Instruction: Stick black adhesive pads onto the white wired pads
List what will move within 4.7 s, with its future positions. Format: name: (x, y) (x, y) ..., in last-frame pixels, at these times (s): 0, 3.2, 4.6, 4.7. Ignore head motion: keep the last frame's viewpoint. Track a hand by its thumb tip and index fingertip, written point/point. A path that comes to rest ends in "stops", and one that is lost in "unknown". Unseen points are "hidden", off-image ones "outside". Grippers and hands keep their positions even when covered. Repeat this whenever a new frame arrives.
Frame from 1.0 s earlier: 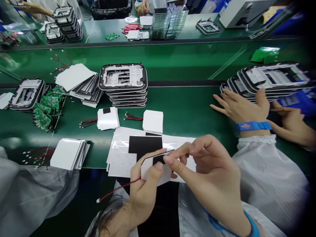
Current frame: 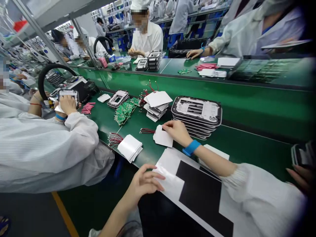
white wired pad: (215, 154) (212, 159) (218, 191) (204, 187)
left hand: (156, 188)/(155, 168) outside (217, 193)/(216, 178) (209, 189)/(211, 174)
right hand: (164, 126)/(162, 128) (216, 175)/(205, 146) (215, 213)/(221, 170) (238, 213)/(245, 185)

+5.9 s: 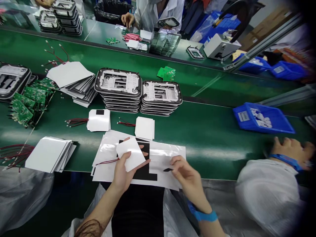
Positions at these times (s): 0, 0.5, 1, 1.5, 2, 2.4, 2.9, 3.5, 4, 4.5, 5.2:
white wired pad: (131, 154) (142, 173) (141, 174) (140, 173) (140, 173) (140, 173) (139, 172) (138, 169) (98, 123) (94, 121) (93, 120)
black adhesive pad: (168, 170) (154, 168) (146, 164) (146, 164) (145, 164) (144, 163) (143, 162) (142, 159) hidden hidden hidden
left hand: (131, 150)/(128, 138) (140, 169)/(148, 153) (138, 169)/(145, 156) (141, 165)/(142, 155) (141, 166)/(142, 154) (141, 164)/(140, 154) (140, 164)/(139, 153) (136, 160)/(140, 153) (115, 156)/(112, 142) (114, 157)/(115, 142) (118, 155)/(113, 141)
right hand: (172, 168)/(174, 173) (160, 163)/(168, 146) (154, 159)/(172, 146) (152, 159)/(169, 144) (152, 159)/(167, 144) (150, 159)/(167, 148) (151, 157)/(161, 159) (140, 157)/(144, 152) (98, 112)/(100, 116) (89, 112)/(97, 113) (94, 132)/(85, 110)

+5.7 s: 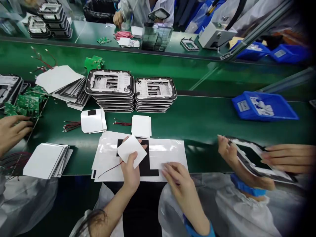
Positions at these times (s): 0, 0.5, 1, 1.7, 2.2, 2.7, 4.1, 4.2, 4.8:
white wired pad: (132, 152) (133, 153) (132, 154) (134, 182) (130, 185) (131, 183) (130, 171) (131, 171) (96, 126)
black adhesive pad: (154, 172) (154, 173) (166, 181) (142, 177) (138, 176) hidden (134, 161) (136, 161) (100, 110)
left hand: (137, 150)/(127, 137) (138, 152)/(124, 138) (138, 152)/(124, 139) (129, 186)/(136, 161) (129, 187)/(135, 165) (131, 183)/(135, 165) (130, 164)/(132, 154) (131, 162)/(135, 154) (82, 159)/(95, 144)
right hand: (169, 170)/(165, 165) (161, 175)/(157, 171) (174, 181)/(173, 184) (147, 170)/(166, 159) (141, 174)/(169, 169) unknown

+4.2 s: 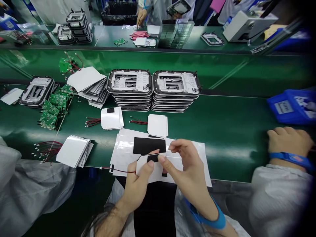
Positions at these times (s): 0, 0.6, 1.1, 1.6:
white wired pad: (151, 168) (113, 122) (105, 121) (104, 121)
black adhesive pad: (153, 159) (114, 107) hidden hidden
left hand: (151, 159)/(154, 152) (105, 151)/(114, 139) (90, 134)/(102, 131) (89, 128)/(103, 126)
right hand: (159, 154)/(168, 146) (112, 105)/(116, 106) (106, 114)/(107, 108) (106, 127)/(102, 114)

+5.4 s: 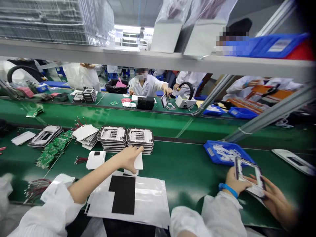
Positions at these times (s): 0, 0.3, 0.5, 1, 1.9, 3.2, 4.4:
white wired pad: (137, 161) (139, 171) (135, 181) (124, 201) (111, 188) (118, 179) (117, 178)
bunch of white wired pads: (137, 163) (138, 172) (134, 182) (123, 201) (110, 188) (117, 178) (116, 178)
left hand: (134, 172)/(142, 152) (130, 185)/(141, 166) (123, 196)/(139, 180) (117, 213)/(128, 186) (111, 181)/(112, 171) (118, 174)/(116, 166) (115, 177)/(113, 165)

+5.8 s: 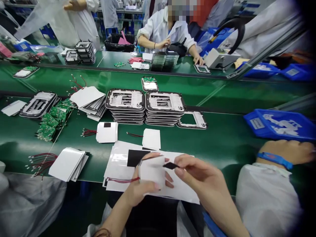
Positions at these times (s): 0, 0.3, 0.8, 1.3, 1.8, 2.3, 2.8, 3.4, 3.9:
white wired pad: (152, 173) (153, 186) (153, 187) (154, 190) (153, 190) (152, 189) (152, 187) (148, 183) (126, 156)
bunch of white wired pads: (152, 173) (152, 184) (151, 185) (152, 188) (152, 188) (151, 187) (151, 185) (147, 181) (109, 164)
black adhesive pad: (171, 165) (170, 184) (160, 178) (158, 180) (157, 180) (155, 177) (155, 176) (151, 175) (125, 144)
left hand: (159, 186)/(157, 155) (160, 197)/(159, 159) (154, 181)/(160, 167) (155, 182)/(158, 170) (158, 182)/(160, 170) (155, 179)/(158, 169) (156, 176)/(158, 168) (150, 174)/(152, 163) (113, 156)/(109, 144)
right hand: (174, 167)/(177, 168) (177, 181)/(177, 184) (168, 172)/(186, 161) (166, 176)/(190, 172) (167, 175)/(188, 173) (163, 174)/(186, 174) (163, 173)/(184, 177) (153, 166)/(158, 161) (123, 139)/(127, 147)

